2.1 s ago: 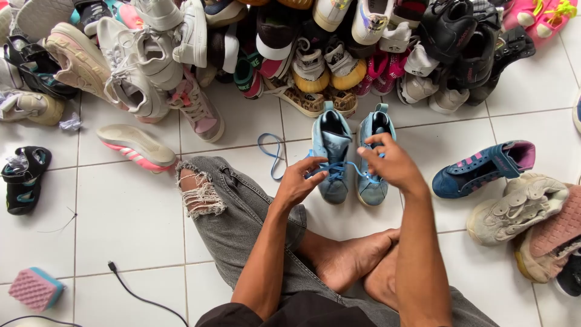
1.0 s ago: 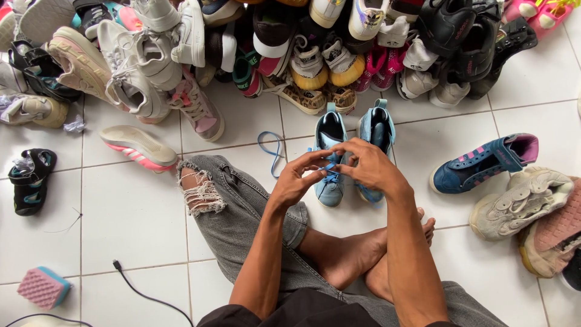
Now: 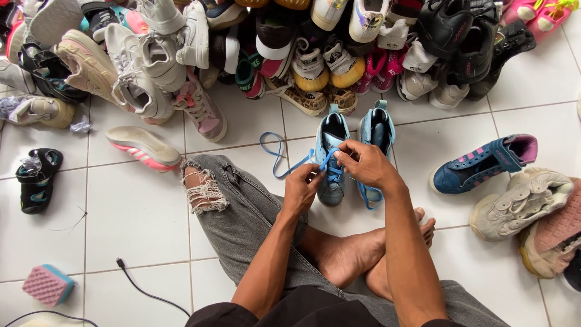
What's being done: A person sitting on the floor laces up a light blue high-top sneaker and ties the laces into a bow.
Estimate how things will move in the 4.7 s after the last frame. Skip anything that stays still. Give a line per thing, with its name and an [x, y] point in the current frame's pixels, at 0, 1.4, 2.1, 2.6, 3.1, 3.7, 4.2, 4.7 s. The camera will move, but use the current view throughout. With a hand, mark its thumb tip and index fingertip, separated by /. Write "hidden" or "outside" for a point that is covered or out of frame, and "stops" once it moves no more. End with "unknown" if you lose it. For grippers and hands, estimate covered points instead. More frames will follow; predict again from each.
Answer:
blue shoelace: [329, 164] [331, 170] [335, 173] [334, 175] [334, 175] [336, 177] stops
left hand: [323, 175]/[323, 168] [315, 163]/[315, 171] [317, 165]/[316, 177] [319, 163]/[318, 174] [323, 165]/[322, 175] [329, 167]/[328, 178] [334, 175]/[336, 172] [329, 168]/[327, 177]
right hand: [339, 154]/[334, 158] [356, 168]/[358, 176] [361, 149]/[365, 155] [355, 177]/[355, 171] [351, 171]/[353, 181] [353, 171]/[358, 170] [351, 175]/[357, 184] [351, 174]/[359, 186]

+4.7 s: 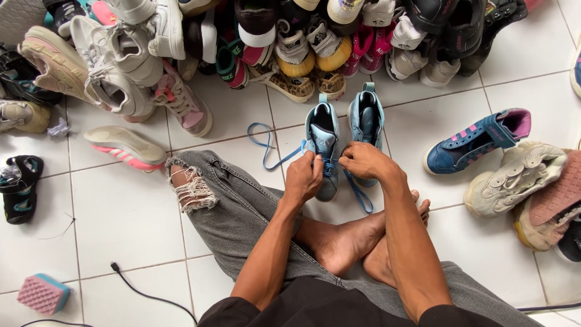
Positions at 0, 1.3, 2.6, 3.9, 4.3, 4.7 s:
left hand: [318, 156]/[316, 165] [309, 165]/[314, 157] [306, 161]/[305, 161] [323, 144]/[320, 119] [319, 133]/[316, 107] [315, 129]/[310, 108]
right hand: [341, 160]/[350, 172] [340, 161]/[343, 164] [337, 165]/[340, 166] [334, 166]/[333, 166] [330, 167]/[331, 168] [335, 169]/[338, 173]

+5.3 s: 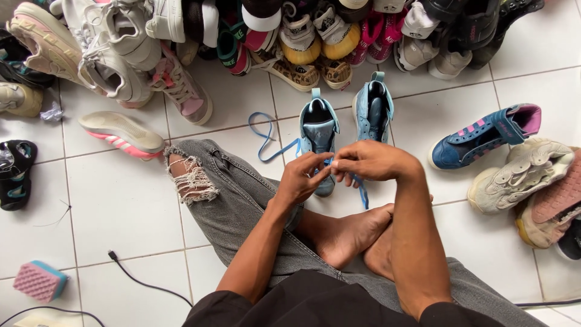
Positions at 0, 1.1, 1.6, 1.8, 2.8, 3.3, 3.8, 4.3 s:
blue shoelace: [327, 163] [314, 157] [306, 155] [310, 158] [326, 160] [320, 161] [316, 161] [315, 159]
left hand: [331, 166]/[332, 155] [258, 132]/[268, 132] [308, 148]/[309, 147] [299, 141]/[303, 141] [324, 159]/[327, 158] [315, 144]/[307, 140] [308, 144]/[309, 140] [308, 144]/[307, 139]
right hand: [331, 164]/[337, 177] [360, 170]/[355, 170] [315, 162]/[313, 166] [326, 172]/[334, 177] [328, 152]/[327, 149] [326, 151]/[324, 151] [320, 150]/[321, 152] [320, 148]/[318, 151]

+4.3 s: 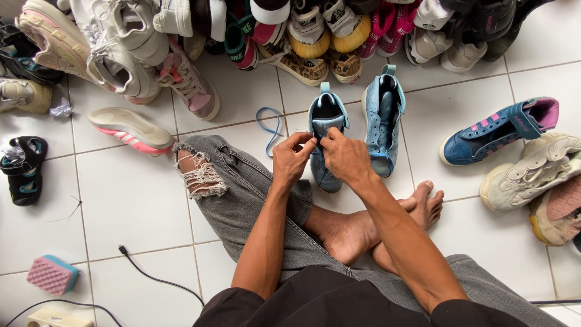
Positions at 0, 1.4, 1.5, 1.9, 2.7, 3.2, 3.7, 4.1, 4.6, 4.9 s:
blue shoelace: [321, 156] [314, 152] [314, 151] [304, 145] [326, 151] [319, 149] [323, 150] [323, 148] [323, 145] [326, 151]
left hand: [314, 141]/[313, 136] [305, 145]/[306, 143] [302, 144]/[302, 142] [271, 132]/[271, 129] [315, 149]/[312, 148] [271, 134]/[271, 134] [306, 142]/[300, 138] [307, 144]/[306, 142] stops
right hand: [326, 145]/[324, 148] [323, 149]/[321, 141] [323, 150]/[322, 142] [323, 153]/[322, 143] [338, 144]/[346, 155] [339, 145]/[344, 159] [345, 155]/[349, 152] [343, 156]/[338, 146] [352, 140]/[353, 134] [353, 155]/[349, 158]

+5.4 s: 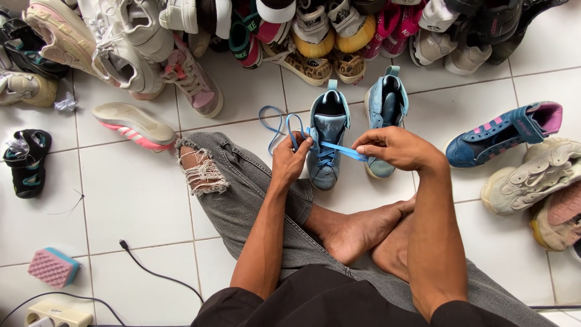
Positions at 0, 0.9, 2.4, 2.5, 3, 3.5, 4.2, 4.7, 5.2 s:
blue shoelace: [330, 148] [328, 144] [324, 151] [325, 151] [315, 147] [320, 151] [316, 149] [315, 146] [325, 149]
left hand: [309, 140]/[310, 140] [309, 141]/[311, 140] [308, 140]/[309, 139] [307, 140]/[307, 140] [287, 136]/[288, 138] [315, 146]/[314, 143] [291, 139]/[300, 147] [275, 133]/[279, 141] [318, 143]/[308, 138]
right hand: [361, 150]/[352, 151] [353, 143]/[349, 134] [338, 151]/[342, 161] [338, 148]/[340, 158] [331, 147]/[332, 159] [333, 146]/[331, 158] [327, 144]/[327, 157] [327, 138]/[325, 146] [343, 142]/[347, 143]

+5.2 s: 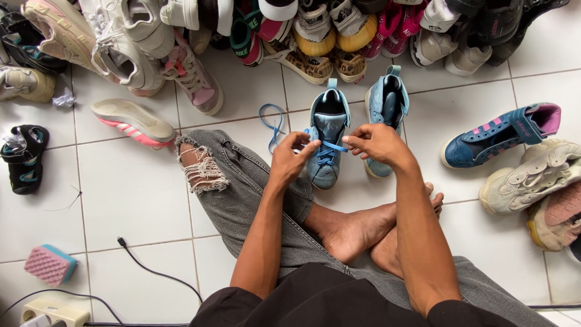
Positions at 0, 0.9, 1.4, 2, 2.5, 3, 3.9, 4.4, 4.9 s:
blue shoelace: [326, 148] [310, 146] [305, 144] [315, 149] [319, 150] [318, 150] [316, 151] [335, 147] [335, 157]
left hand: [320, 142]/[309, 137] [286, 131]/[288, 130] [288, 133]/[283, 122] [311, 146]/[312, 146] [310, 142]/[309, 143] [309, 141]/[311, 140] [314, 157]/[308, 154] [326, 138]/[334, 125] [310, 173]/[309, 177]
right hand: [344, 141]/[348, 142] [334, 142]/[343, 152] [333, 142]/[344, 152] [331, 142]/[342, 152] [333, 143]/[343, 154] [332, 142]/[342, 153] [322, 155]/[320, 148] [347, 130]/[342, 132] [379, 121]/[375, 125]

